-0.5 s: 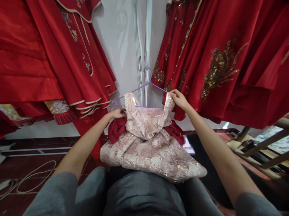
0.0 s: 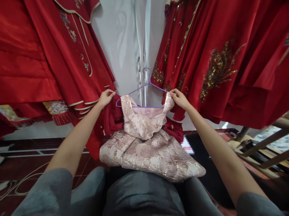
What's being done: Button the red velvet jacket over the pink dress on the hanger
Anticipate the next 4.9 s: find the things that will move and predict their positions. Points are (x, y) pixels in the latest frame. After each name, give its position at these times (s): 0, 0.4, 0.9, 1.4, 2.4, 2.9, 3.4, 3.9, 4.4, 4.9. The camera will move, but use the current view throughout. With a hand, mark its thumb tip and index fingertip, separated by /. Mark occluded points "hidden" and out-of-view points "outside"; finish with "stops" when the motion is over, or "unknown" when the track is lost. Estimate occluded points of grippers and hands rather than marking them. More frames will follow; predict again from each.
pink brocade dress: (147, 143) (148, 141) (146, 140) (146, 138) (147, 153) stops
red velvet jacket: (113, 119) (121, 116) (126, 108) (142, 97) (148, 101) (145, 118) stops
left hand: (117, 93)/(115, 94) (129, 87)/(127, 88) (132, 87)/(132, 89) (133, 92)/(131, 92) (136, 103)/(134, 101) (143, 109)/(145, 106) (144, 109)/(146, 107) (148, 107)/(147, 106) (148, 108)/(148, 106) (148, 108)/(150, 106)
right hand: (170, 94)/(169, 95) (171, 93)/(171, 95) (158, 93)/(159, 105) (160, 97)/(161, 98) (166, 106)/(167, 100) (145, 110)/(147, 105) (149, 108)/(147, 106) (149, 106)/(149, 104) stops

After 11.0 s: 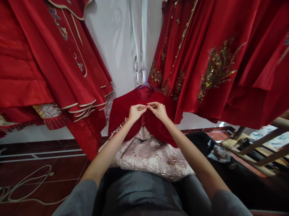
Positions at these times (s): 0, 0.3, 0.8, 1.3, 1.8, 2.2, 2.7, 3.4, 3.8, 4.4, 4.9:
left hand: (147, 109)/(146, 107) (147, 109)/(146, 107) (145, 109)/(147, 108) (145, 108)/(147, 107) (146, 110)/(148, 108) (148, 107)/(148, 106) (145, 107)/(145, 105) (143, 115)/(146, 116) (146, 115)/(149, 120) (132, 121)/(130, 118) (133, 115)/(133, 115)
right hand: (148, 106)/(147, 105) (148, 107)/(148, 105) (148, 108)/(147, 107) (148, 108)/(147, 106) (148, 108)/(147, 107) (149, 106)/(148, 104) (151, 108)/(151, 105) (154, 118)/(152, 120) (150, 121)/(152, 118) (147, 124)/(148, 120) (136, 120)/(136, 116)

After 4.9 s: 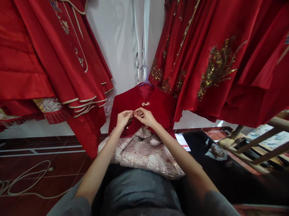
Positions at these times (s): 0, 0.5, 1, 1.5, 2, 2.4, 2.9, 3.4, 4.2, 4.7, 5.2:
left hand: (133, 112)/(133, 112) (134, 114)/(133, 112) (132, 116)/(132, 114) (129, 127)/(129, 128) (134, 132)/(133, 129) (134, 131)/(133, 129) (134, 132)/(134, 130) (133, 126)/(129, 127) (136, 133)/(136, 129) (138, 125)/(136, 126) (132, 115)/(133, 114)
right hand: (136, 116)/(135, 113) (135, 113)/(134, 113) (136, 114)/(136, 112) (145, 129)/(147, 124) (136, 130)/(139, 129) (135, 130)/(135, 129) (136, 129)/(135, 129) (141, 125)/(140, 123) (141, 126)/(140, 126) (143, 126)/(141, 127) (144, 125)/(142, 126)

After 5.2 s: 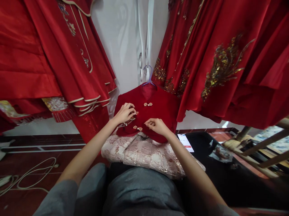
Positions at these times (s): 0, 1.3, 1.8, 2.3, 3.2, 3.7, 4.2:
pink brocade dress: (147, 151) (147, 151) (147, 151) (147, 151) (147, 151) (148, 140) (149, 144)
red velvet jacket: (146, 113) (148, 113) (149, 115) (150, 114) (149, 99) (119, 120) (119, 120)
left hand: (135, 114)/(136, 114) (150, 106)/(149, 102) (150, 105)/(150, 105) (141, 101)/(143, 92) (121, 96)/(122, 94) (126, 96)/(127, 94) (130, 109)/(128, 111)
right hand: (147, 124)/(145, 125) (145, 127)/(141, 128) (162, 115)/(160, 112) (149, 101)/(148, 98) (170, 86)/(172, 100) (182, 97)/(179, 97) (178, 110)/(175, 110)

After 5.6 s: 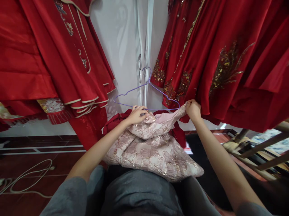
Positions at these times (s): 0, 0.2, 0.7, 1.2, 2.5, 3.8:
left hand: (149, 115)/(148, 116) (147, 115)/(147, 116) (145, 115)/(145, 117) (145, 115)/(145, 116) (142, 114)/(142, 115) (115, 104)/(115, 106)
right hand: (189, 103)/(186, 103) (188, 102)/(186, 101) (190, 101)/(186, 100) (186, 97)/(182, 97) (193, 100)/(190, 99) (172, 91)/(172, 92)

